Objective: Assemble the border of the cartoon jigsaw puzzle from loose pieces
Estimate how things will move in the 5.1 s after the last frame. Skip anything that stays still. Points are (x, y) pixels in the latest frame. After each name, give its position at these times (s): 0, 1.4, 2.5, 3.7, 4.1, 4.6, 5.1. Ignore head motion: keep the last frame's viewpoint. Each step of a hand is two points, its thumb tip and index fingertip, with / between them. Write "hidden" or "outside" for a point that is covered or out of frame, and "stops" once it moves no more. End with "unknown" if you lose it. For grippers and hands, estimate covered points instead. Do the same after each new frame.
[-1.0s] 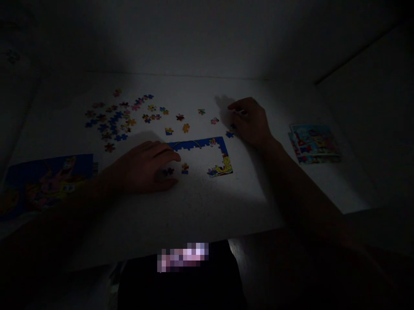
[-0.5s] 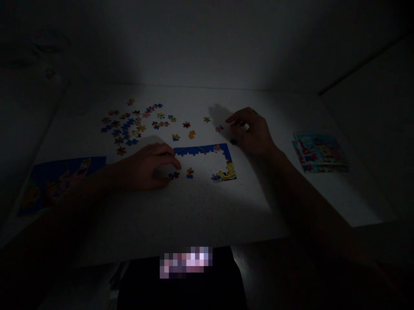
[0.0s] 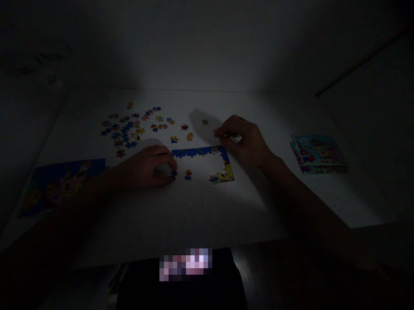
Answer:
orange and blue puzzle piece: (188, 175) (213, 178) (214, 179) (213, 179) (203, 173) (190, 165) (190, 165)
dark blue patterned puzzle piece: (173, 174) (207, 178) (208, 177) (209, 179) (212, 178) hidden hidden
left hand: (173, 178)/(174, 172) (209, 183)/(204, 177) (211, 184)/(209, 174) (208, 182)/(209, 175) (209, 181)/(210, 175) (199, 193)/(201, 193) (192, 184)/(191, 186)
right hand: (221, 142)/(215, 140) (218, 182)/(216, 178) (217, 183)/(215, 180) (217, 181)/(214, 180) (217, 181)/(213, 181) (216, 180)/(217, 182) (243, 145)/(239, 142)

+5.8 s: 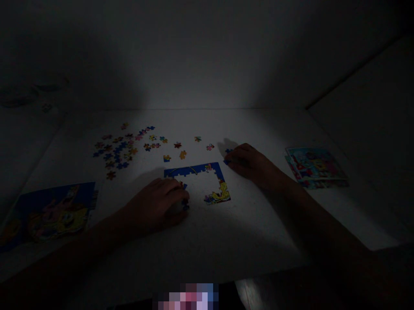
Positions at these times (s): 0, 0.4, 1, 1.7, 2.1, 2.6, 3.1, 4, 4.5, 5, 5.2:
dark blue patterned puzzle piece: (186, 205) (186, 205) hidden hidden (186, 204) (190, 203) (190, 202) (192, 203) stops
left hand: (186, 211)/(187, 199) (184, 210)/(186, 202) (193, 214)/(190, 211) (191, 214)/(190, 207) (188, 213)/(190, 197) (190, 210)/(190, 200) (189, 209)/(190, 200) (194, 209)/(193, 199) stops
right hand: (229, 164)/(224, 162) (230, 165)/(228, 163) (226, 166)/(229, 161) (230, 167)/(231, 162) (229, 166)/(229, 162) (229, 166)/(228, 162) (229, 166)/(229, 162) (229, 163)/(229, 162) (237, 155)/(235, 153) (235, 153)/(234, 154) (233, 153)/(234, 153)

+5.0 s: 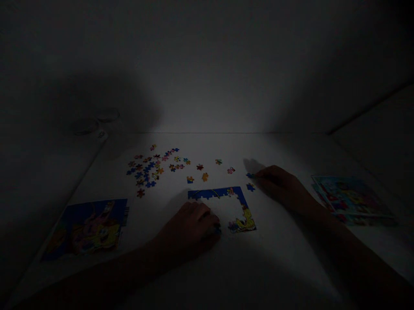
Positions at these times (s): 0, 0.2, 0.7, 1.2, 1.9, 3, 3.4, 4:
right hand: (258, 179)/(256, 178) (256, 178)/(256, 178) (260, 175)/(258, 174) (262, 174)/(258, 174) (178, 169)/(172, 163) (176, 166)/(175, 167) (183, 155)/(177, 149) (173, 164)/(171, 154)

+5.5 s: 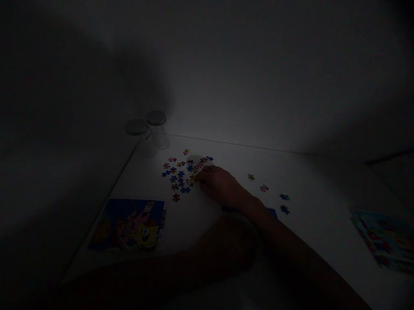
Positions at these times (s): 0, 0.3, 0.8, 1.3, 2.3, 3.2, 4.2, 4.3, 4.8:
right hand: (202, 183)/(193, 182) (207, 182)/(196, 181) (205, 185)/(195, 185) (205, 187)/(191, 185) (207, 189)/(190, 186) (215, 198)/(196, 190) (232, 187)/(213, 182) (232, 188)/(213, 184) (228, 185)/(210, 179)

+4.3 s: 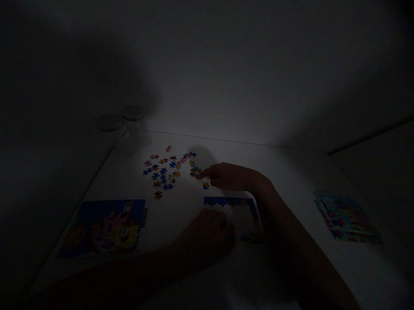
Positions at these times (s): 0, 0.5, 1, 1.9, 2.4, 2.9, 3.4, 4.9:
dark red multicolored puzzle piece: (193, 173) (193, 173) (188, 177) (187, 177) (187, 177) (187, 177) (188, 182) (187, 182)
right hand: (213, 181)/(195, 179) (209, 179)/(193, 174) (206, 185)/(186, 179) (216, 174)/(202, 168) (216, 174)/(203, 169) (215, 174)/(203, 169) (205, 185)/(185, 183) (218, 180)/(199, 177)

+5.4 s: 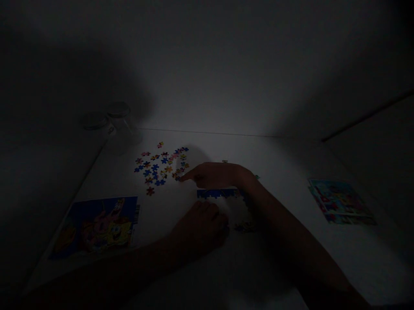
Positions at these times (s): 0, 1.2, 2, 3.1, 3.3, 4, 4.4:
dark blue patterned puzzle piece: hidden (222, 226) (223, 224) (238, 180) stops
dark red multicolored puzzle piece: (178, 177) (164, 174) stops
left hand: (226, 231)/(223, 224) (223, 231)/(222, 224) (196, 184)/(199, 181) (197, 186)/(196, 181) (196, 185)/(195, 181) (195, 215)/(187, 215) (210, 231)/(206, 228)
right hand: (199, 182)/(177, 182) (246, 180)/(236, 177) (228, 232)/(223, 222) (240, 182)/(235, 179) stops

